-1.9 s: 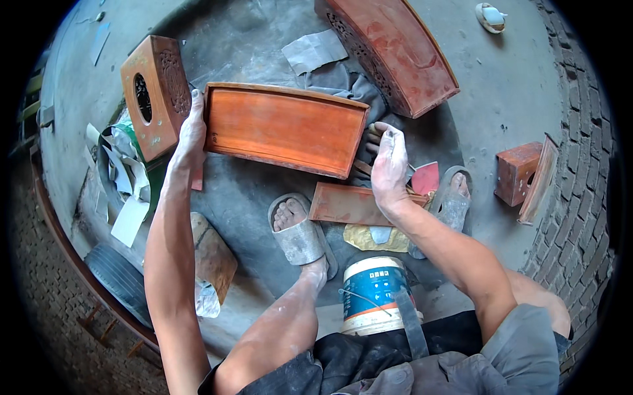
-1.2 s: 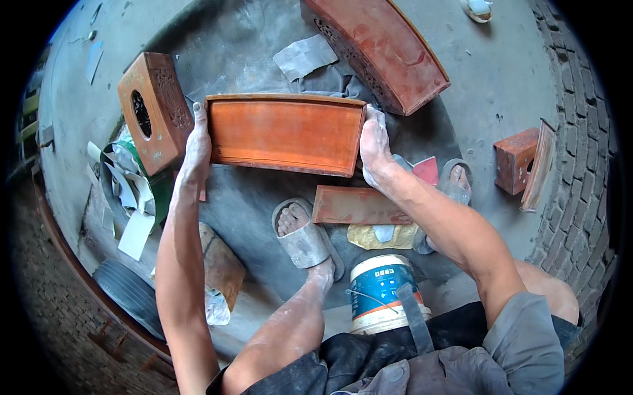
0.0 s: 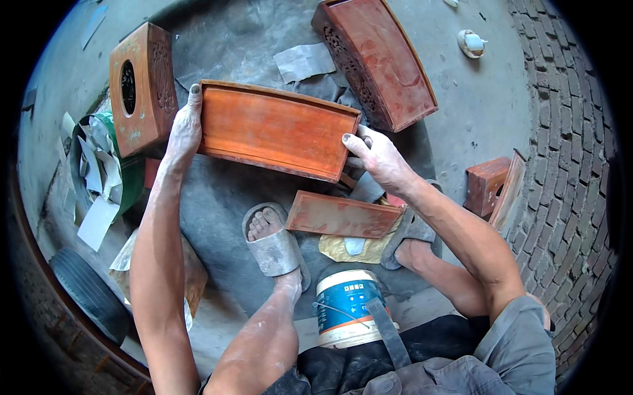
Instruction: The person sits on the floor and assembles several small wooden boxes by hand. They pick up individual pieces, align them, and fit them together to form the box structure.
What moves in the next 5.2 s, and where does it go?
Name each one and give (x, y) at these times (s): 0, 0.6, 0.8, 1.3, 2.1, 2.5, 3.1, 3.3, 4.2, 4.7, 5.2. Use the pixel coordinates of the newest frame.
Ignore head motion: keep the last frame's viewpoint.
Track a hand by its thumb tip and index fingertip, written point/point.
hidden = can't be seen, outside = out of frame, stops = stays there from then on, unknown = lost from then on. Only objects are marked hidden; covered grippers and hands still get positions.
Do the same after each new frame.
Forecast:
orange-brown carved wooden box body: (278, 129) (277, 129) (277, 129) (278, 150) (317, 171) (334, 153) (336, 159) (335, 165) (314, 159) (315, 166) (331, 165)
glossy orange wooden sliding panel: (278, 130) (277, 130) (276, 131) (262, 152) (275, 169) (288, 145) (310, 139) (307, 148) (314, 160) (315, 167) (330, 166)
left hand: (197, 84)/(214, 103) (195, 86)/(213, 101) (200, 88)/(212, 99) (196, 99)/(208, 112) (239, 130)/(259, 135) (263, 126)/(275, 138) (268, 130)/(277, 144) (261, 123)/(271, 142) (213, 104)/(216, 113) (212, 116)/(218, 119) (224, 139)/(218, 114)
right hand: (345, 137)/(336, 130) (338, 159)/(351, 130) (334, 162)/(351, 127) (334, 215)/(338, 167) (396, 221)/(374, 175) (424, 224)/(381, 171) (428, 215)/(376, 187) (421, 228)/(375, 195) (395, 213)/(384, 162) (394, 216)/(372, 170) (418, 210)/(381, 176)

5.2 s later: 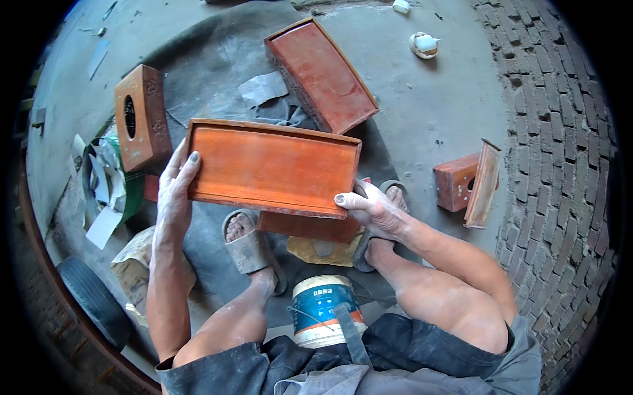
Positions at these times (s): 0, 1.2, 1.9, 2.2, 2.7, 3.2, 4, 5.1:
orange-brown carved wooden box body: (272, 168) (273, 188) (275, 183) (277, 177) (274, 179) (261, 150) (258, 146) (257, 152)
glossy orange wooden sliding panel: (272, 169) (273, 189) (276, 184) (276, 176) (275, 175) (261, 150) (261, 148) (260, 154)
left hand: (193, 153)/(193, 136) (201, 181)/(184, 153) (208, 161)/(209, 143) (207, 162)/(217, 142) (201, 165)/(217, 144) (206, 122)/(211, 113) (205, 108)/(214, 103) (200, 102)/(202, 102)
right hand: (343, 196)/(327, 177) (358, 179)/(355, 180) (347, 183)/(341, 165) (345, 187)/(336, 176) (342, 185)/(328, 180) (308, 167)/(309, 155) (220, 120)/(209, 107) (217, 114)/(202, 106)

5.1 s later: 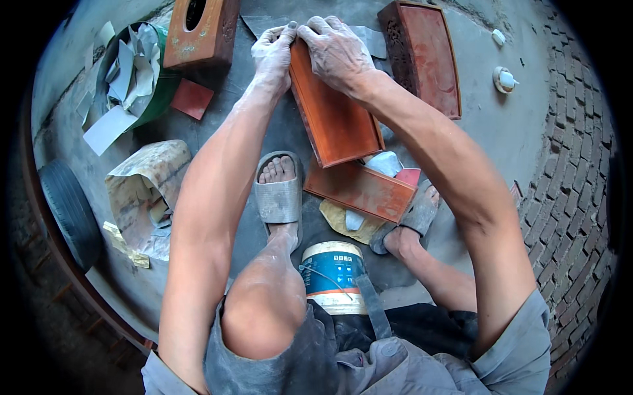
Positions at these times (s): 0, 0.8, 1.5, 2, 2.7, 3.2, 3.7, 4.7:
orange-brown carved wooden box body: (334, 104) (334, 102) (329, 98) (330, 86) (328, 63) (325, 54) (330, 57) (311, 44)
glossy orange wooden sliding panel: (336, 107) (335, 107) (334, 128) (342, 149) (342, 129) (338, 129) (338, 135) (371, 167)
left hand: (292, 26)/(291, 28) (295, 27)/(293, 33) (297, 31)/(293, 36) (308, 47)/(276, 40) (294, 46)/(293, 31) (293, 43)/(291, 49) (296, 44)/(293, 48) (289, 27)/(269, 35)
right hand: (312, 47)/(299, 31) (309, 48)/(300, 31) (317, 70)/(310, 59) (371, 157)/(385, 150) (364, 154)/(361, 151) (362, 158)/(357, 153) (358, 161)/(355, 156) (397, 173)/(401, 175)

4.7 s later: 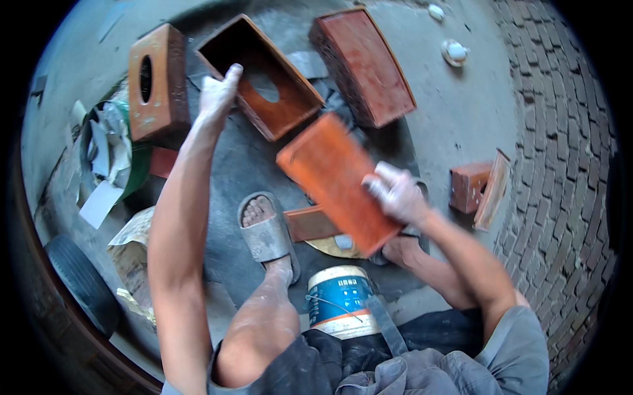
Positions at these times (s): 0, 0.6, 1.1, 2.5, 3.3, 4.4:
glossy orange wooden sliding panel: (341, 183) (381, 174) (398, 138) (364, 180) stops
dusty red wooden sliding panel: (370, 65) (370, 65) (370, 65) (392, 101) (390, 179) (343, 196)
dull brown flat wooden panel: (318, 222) (346, 219) (345, 217) (335, 223) stops
left hand: (235, 69)/(221, 81) (316, 219)/(320, 198) (318, 196)/(318, 190) (348, 70)/(345, 11) (316, 167)/(312, 160) (327, 200)/(325, 191)
right hand: (370, 181)/(377, 181) (407, 175)/(418, 173) (416, 122)/(413, 127) (414, 145)/(404, 141) (425, 218)/(416, 213) (365, 238)/(355, 207)

